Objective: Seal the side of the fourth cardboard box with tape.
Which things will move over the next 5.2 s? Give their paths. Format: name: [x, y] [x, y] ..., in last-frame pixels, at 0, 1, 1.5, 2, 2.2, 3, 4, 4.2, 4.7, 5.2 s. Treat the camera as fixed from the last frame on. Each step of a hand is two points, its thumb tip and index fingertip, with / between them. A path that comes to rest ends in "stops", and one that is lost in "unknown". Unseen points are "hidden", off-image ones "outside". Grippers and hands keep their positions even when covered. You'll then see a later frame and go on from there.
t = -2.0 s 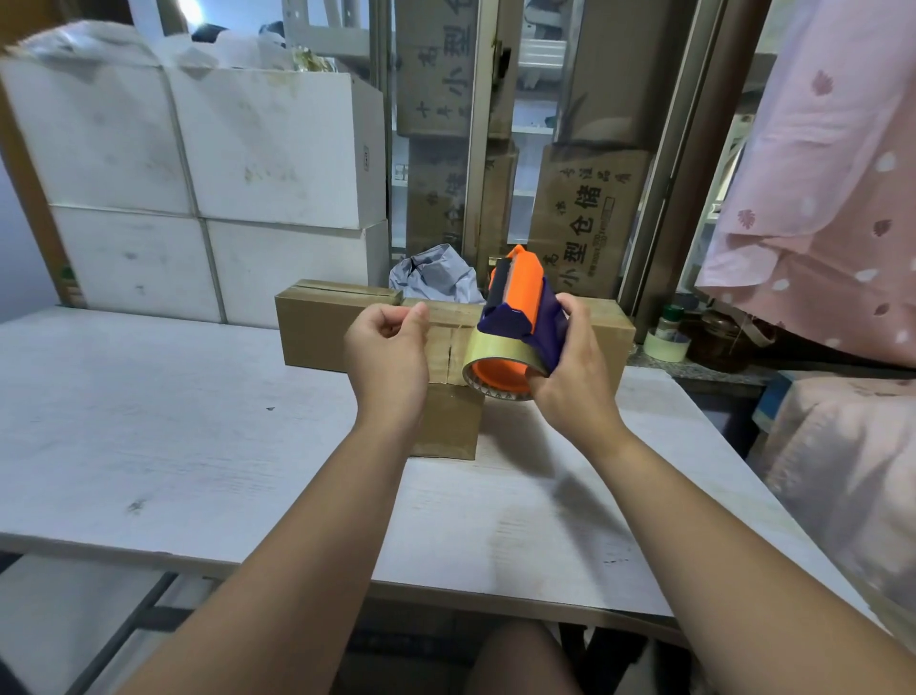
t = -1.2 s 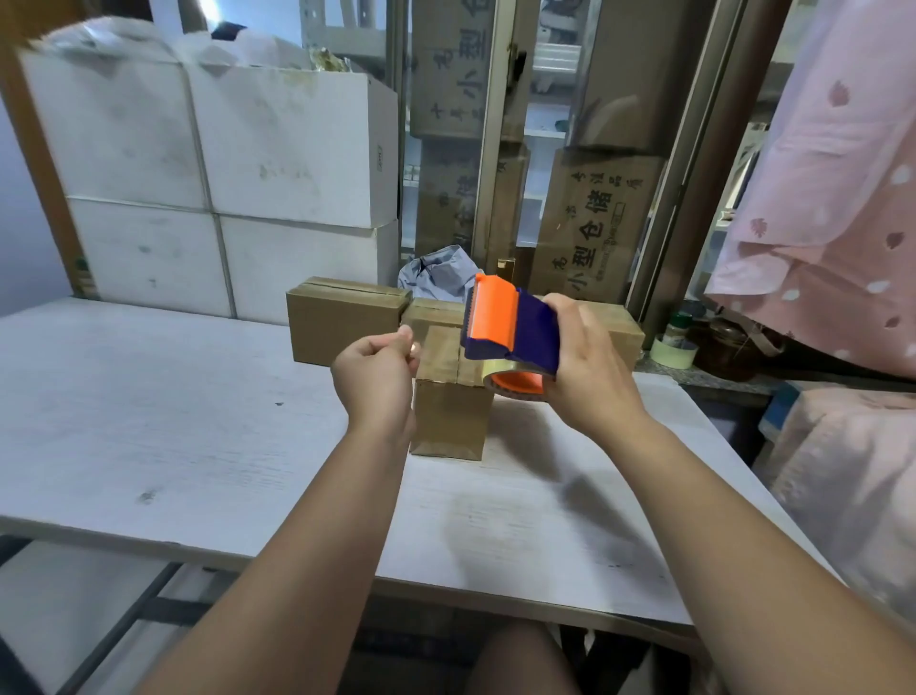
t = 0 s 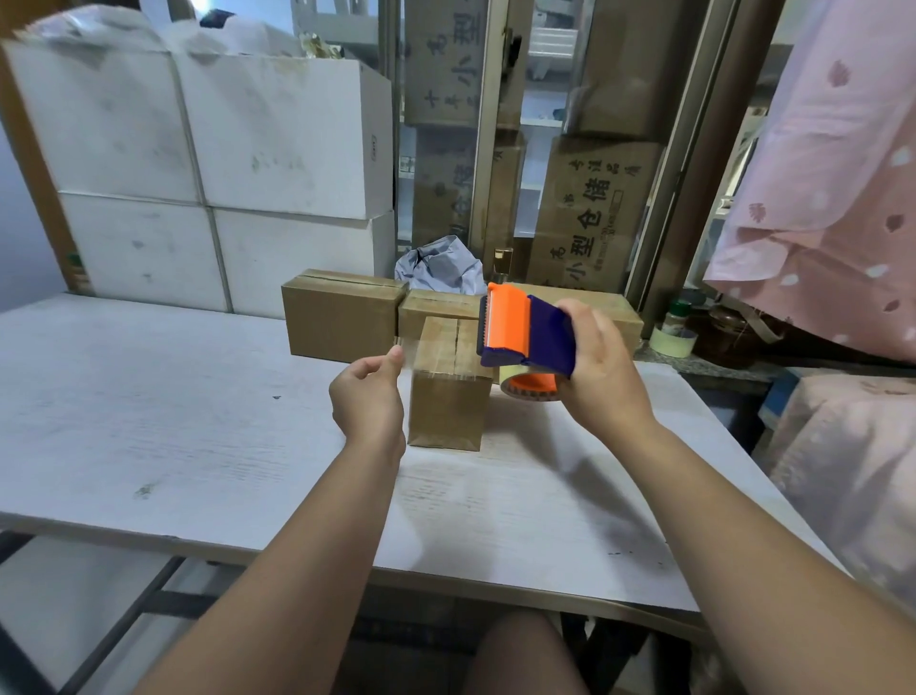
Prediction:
orange and purple tape dispenser: [525, 341] [522, 346] [528, 343] [528, 348] [527, 348] [527, 370] [517, 368] [518, 367] [505, 365] [506, 368]
small brown cardboard box: [449, 387] [449, 387] [449, 387] [449, 387] [449, 387] [449, 387] [449, 383] [447, 383] [426, 370] [427, 376]
left hand: [396, 345]/[401, 363] [401, 353]/[405, 368] [403, 336]/[402, 365] [400, 345]/[404, 356] [398, 343]/[402, 352] [403, 362]/[404, 371] [406, 399]/[411, 347] [429, 416]/[384, 366] [472, 399]/[460, 341] [456, 394]/[456, 343]
right hand: [543, 356]/[549, 305] [539, 363]/[546, 312] [540, 361]/[549, 310] [543, 369]/[546, 316] [547, 370]/[546, 316] [542, 408]/[544, 350] [544, 400]/[531, 341] [543, 401]/[532, 344] [516, 403]/[523, 348] [531, 404]/[525, 350]

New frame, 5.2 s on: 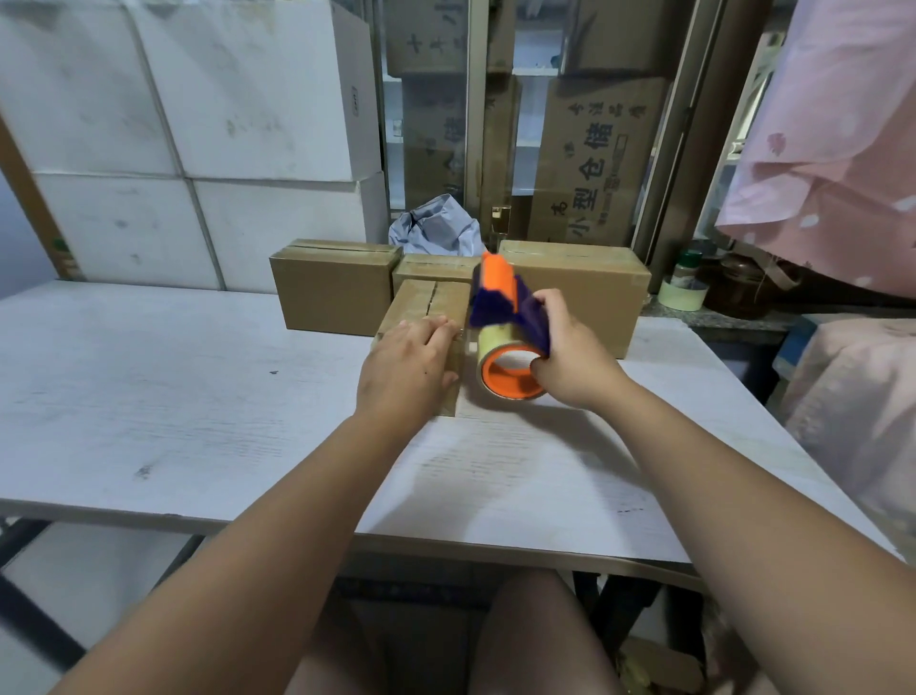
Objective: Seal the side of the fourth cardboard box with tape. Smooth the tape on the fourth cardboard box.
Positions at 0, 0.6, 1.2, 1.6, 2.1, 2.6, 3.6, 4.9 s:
orange and purple tape dispenser: [507, 328] [540, 346] [557, 352] [537, 373] [535, 363] [529, 352] [550, 416] [563, 385]
left hand: [456, 358]/[452, 305] [451, 359]/[450, 311] [448, 362]/[447, 314] [449, 363]/[446, 317] [486, 381]/[483, 313] [485, 368]/[475, 317] [489, 414]/[460, 375] [445, 345]/[455, 302]
right hand: [535, 365]/[525, 308] [568, 377]/[555, 326] [587, 374]/[565, 327] [582, 371]/[549, 335] [565, 338]/[534, 326] [556, 335]/[517, 315] [592, 403]/[561, 409] [568, 366]/[565, 327]

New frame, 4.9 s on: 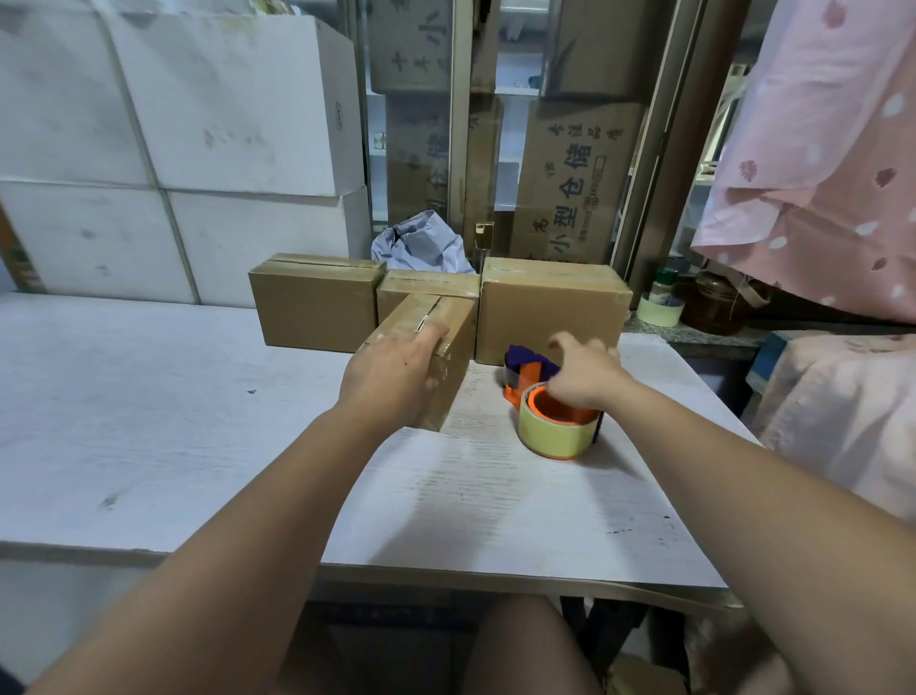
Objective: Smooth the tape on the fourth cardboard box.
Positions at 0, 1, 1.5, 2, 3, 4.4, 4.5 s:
small brown cardboard box: [425, 358] [433, 360] [415, 366] [413, 375] stops
left hand: [431, 364]/[441, 321] [409, 371]/[437, 327] [354, 374]/[378, 332] [370, 371]/[377, 347] [387, 376]/[375, 368] [411, 348]/[404, 356] [413, 357]/[404, 355]
right hand: [554, 384]/[550, 344] [459, 351]/[448, 333] [457, 359]/[446, 334] [463, 369]/[445, 338] [443, 376]/[443, 339] [444, 344]/[440, 344] [438, 354]/[441, 340]

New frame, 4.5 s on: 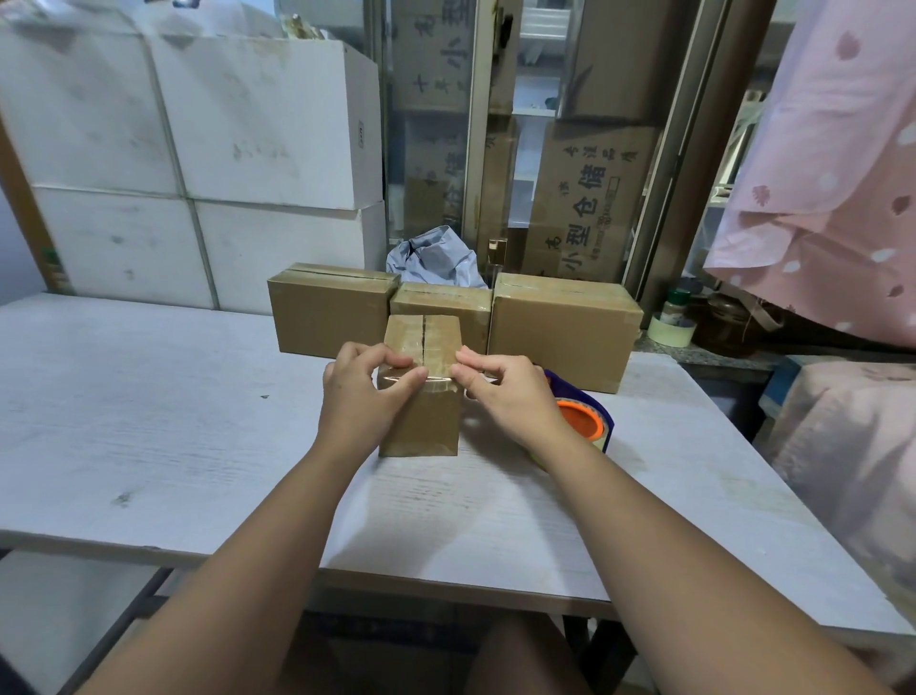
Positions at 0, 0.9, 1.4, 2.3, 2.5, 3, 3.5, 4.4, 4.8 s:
orange and purple tape dispenser: [577, 416] [577, 416] [577, 416] [577, 416] [577, 416] [577, 416] [577, 416] [555, 421] [573, 390]
small brown cardboard box: [422, 387] [420, 386] [420, 386] [411, 384] [400, 399] [384, 410] [395, 408] [423, 403] [443, 396]
left hand: [424, 368]/[415, 365] [391, 370]/[411, 356] [384, 369]/[407, 356] [424, 368]/[430, 353] [399, 351]/[393, 338] [324, 352]/[317, 336] [334, 384]/[323, 365] [402, 382]/[412, 366] [464, 365]/[460, 339]
right hand: [449, 366]/[452, 352] [446, 378]/[453, 351] [449, 375]/[454, 350] [414, 401]/[425, 355] [421, 412]/[416, 368] [411, 421]/[424, 356] [458, 396]/[460, 354] [557, 417]/[565, 395] [586, 404]/[592, 402]

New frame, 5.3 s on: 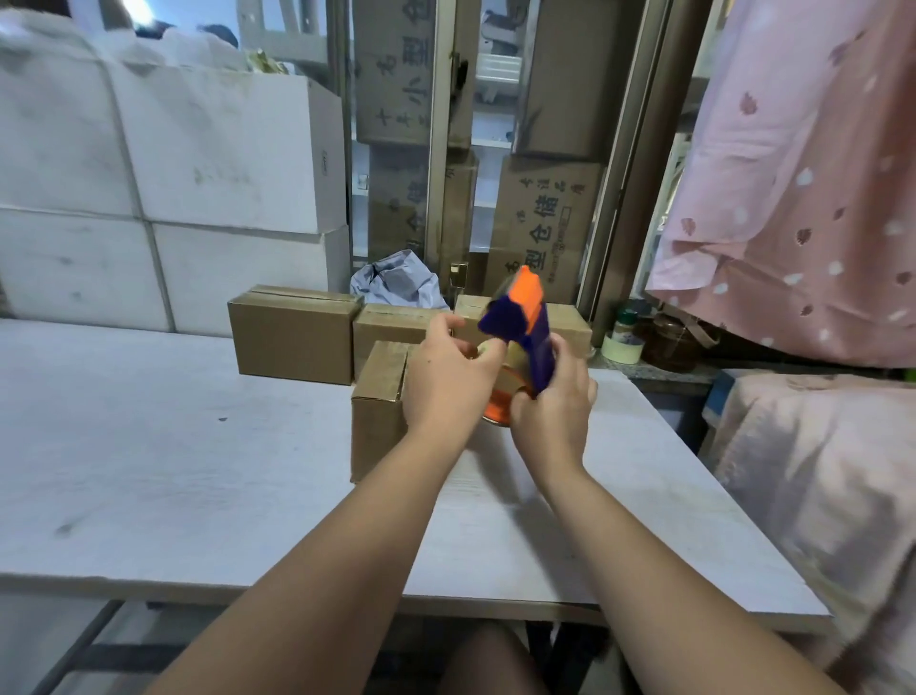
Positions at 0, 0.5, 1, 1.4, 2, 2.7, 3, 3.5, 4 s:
orange and purple tape dispenser: [515, 341] [487, 343] [486, 343] [485, 348] [470, 342] [452, 362] [472, 376] [485, 373] [478, 389]
left hand: [500, 332]/[469, 317] [431, 330]/[433, 328] [405, 325]/[412, 324] [397, 314]/[405, 312] [366, 317]/[371, 319] [340, 352]/[342, 352] [334, 372]/[340, 378] [342, 371]/[344, 382] [342, 390]/[345, 394]
right hand: [528, 400]/[543, 335] [518, 388]/[527, 330] [504, 389]/[519, 332] [493, 373]/[514, 328] [486, 371]/[504, 321] [472, 386]/[493, 326] [497, 398]/[506, 347] [525, 396]/[510, 342] [521, 413]/[496, 366]

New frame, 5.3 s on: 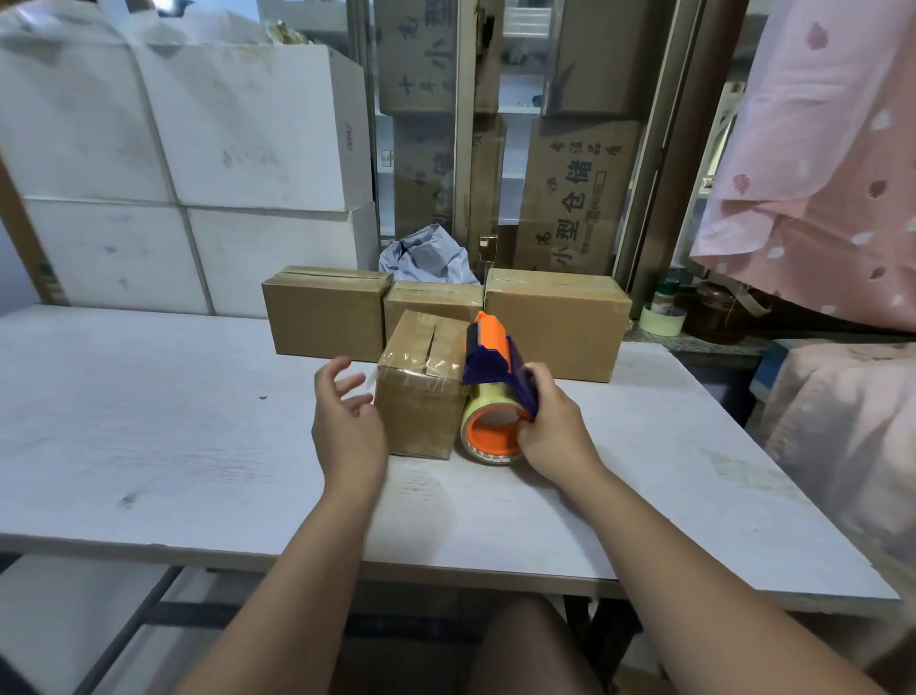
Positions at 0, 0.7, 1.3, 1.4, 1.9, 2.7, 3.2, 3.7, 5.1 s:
orange and purple tape dispenser: [497, 390] [489, 379] [511, 368] [509, 370] [526, 386] [530, 394] [540, 399] [527, 403] [520, 389]
left hand: [361, 405]/[355, 360] [433, 388]/[412, 325] [439, 394]/[412, 371] [441, 393]/[408, 379] [426, 384]/[407, 379] [422, 380]/[405, 382] [423, 381]/[404, 383] [423, 382]/[402, 387] [486, 443]/[454, 412]
right hand: [529, 420]/[512, 382] [517, 408]/[504, 370] [527, 403]/[527, 354] [528, 405]/[524, 358] [541, 414]/[538, 373] [571, 420]/[545, 378] [577, 427]/[556, 387] [577, 405]/[545, 374] [533, 350]/[531, 346]

